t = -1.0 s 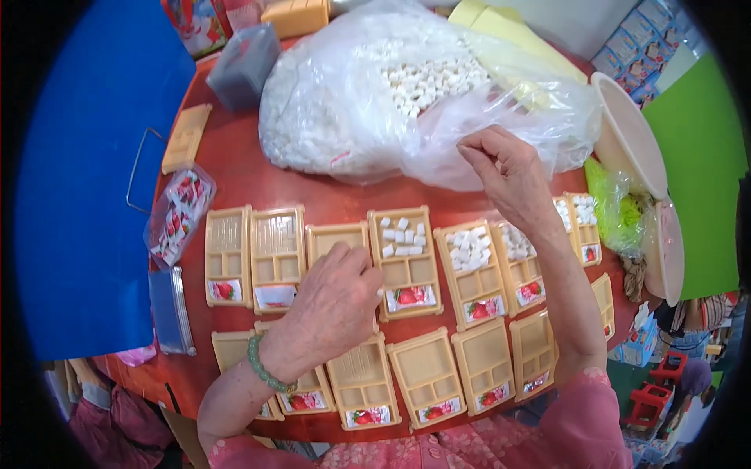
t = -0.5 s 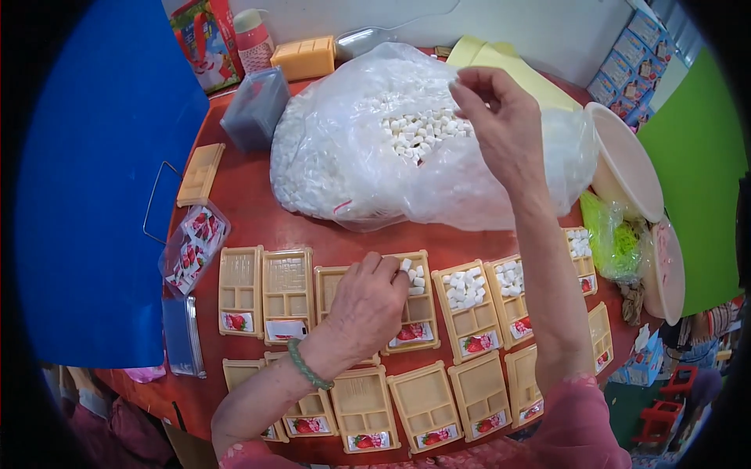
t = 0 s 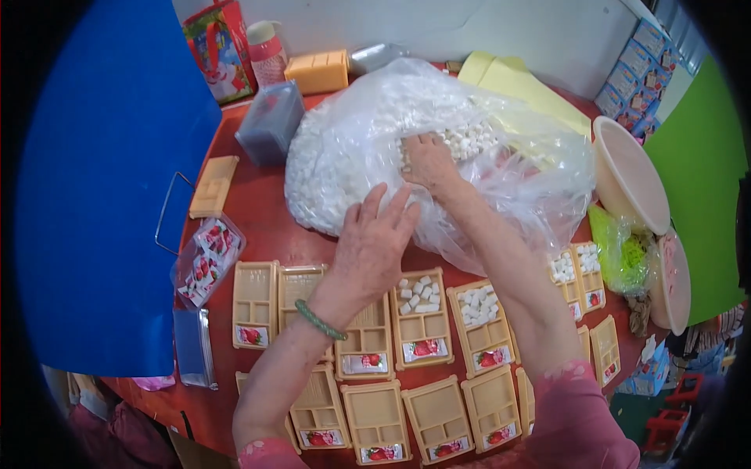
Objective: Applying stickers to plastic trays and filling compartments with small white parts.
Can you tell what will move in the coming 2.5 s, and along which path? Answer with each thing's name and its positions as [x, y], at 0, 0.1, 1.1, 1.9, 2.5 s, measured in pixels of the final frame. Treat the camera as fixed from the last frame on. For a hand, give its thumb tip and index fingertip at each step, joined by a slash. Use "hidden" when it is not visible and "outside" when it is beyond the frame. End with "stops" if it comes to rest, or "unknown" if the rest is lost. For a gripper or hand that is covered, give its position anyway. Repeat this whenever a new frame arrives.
handful of small white parts: hidden hidden [426, 290] [466, 261] hidden
left hand: [398, 241]/[412, 208] [392, 232]/[401, 218] [398, 311]/[404, 243] [412, 320]/[420, 270] [429, 349]/[417, 282]
right hand: [403, 168]/[412, 140] [397, 168]/[397, 147] [414, 313]/[418, 294] [441, 278]/[437, 269] [423, 266]/[422, 255]

